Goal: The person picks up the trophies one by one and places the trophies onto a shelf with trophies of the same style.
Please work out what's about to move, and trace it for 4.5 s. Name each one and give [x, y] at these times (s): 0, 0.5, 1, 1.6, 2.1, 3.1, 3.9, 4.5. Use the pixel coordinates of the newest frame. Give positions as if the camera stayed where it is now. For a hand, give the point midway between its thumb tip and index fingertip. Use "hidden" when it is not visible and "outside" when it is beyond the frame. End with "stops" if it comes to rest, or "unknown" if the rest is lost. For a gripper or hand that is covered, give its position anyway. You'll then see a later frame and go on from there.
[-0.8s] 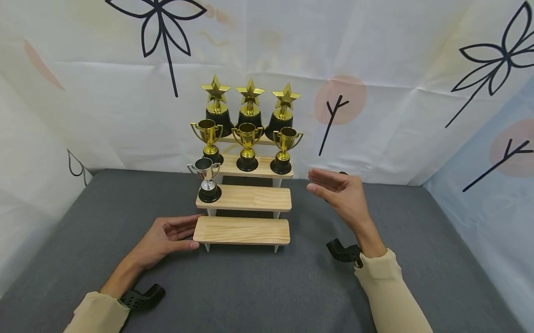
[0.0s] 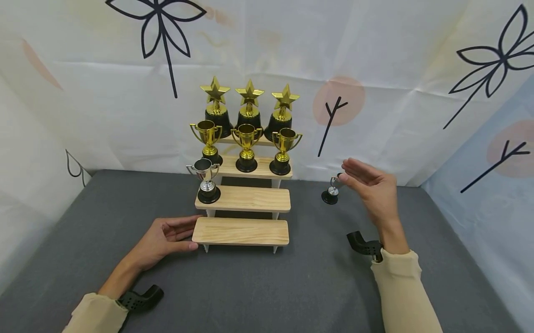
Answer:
small silver cup trophy with black base: [334, 189] [334, 189] [334, 189] [334, 188] [334, 189] [334, 188] [332, 180] [325, 177]
right hand: [345, 169] [355, 169] [346, 179] [334, 189] [332, 190] [331, 190] [327, 184] [322, 182]

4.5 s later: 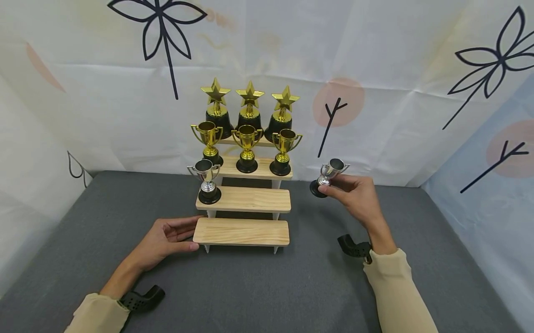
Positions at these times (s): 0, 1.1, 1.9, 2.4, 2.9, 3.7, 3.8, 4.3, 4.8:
small silver cup trophy with black base: [325, 178] [309, 183] [285, 187] [267, 185] [253, 184] [249, 185] [249, 185] [244, 185] [244, 185]
right hand: [322, 183] [304, 190] [279, 192] [260, 190] [247, 190] [244, 190] [243, 190] [239, 190] [239, 191]

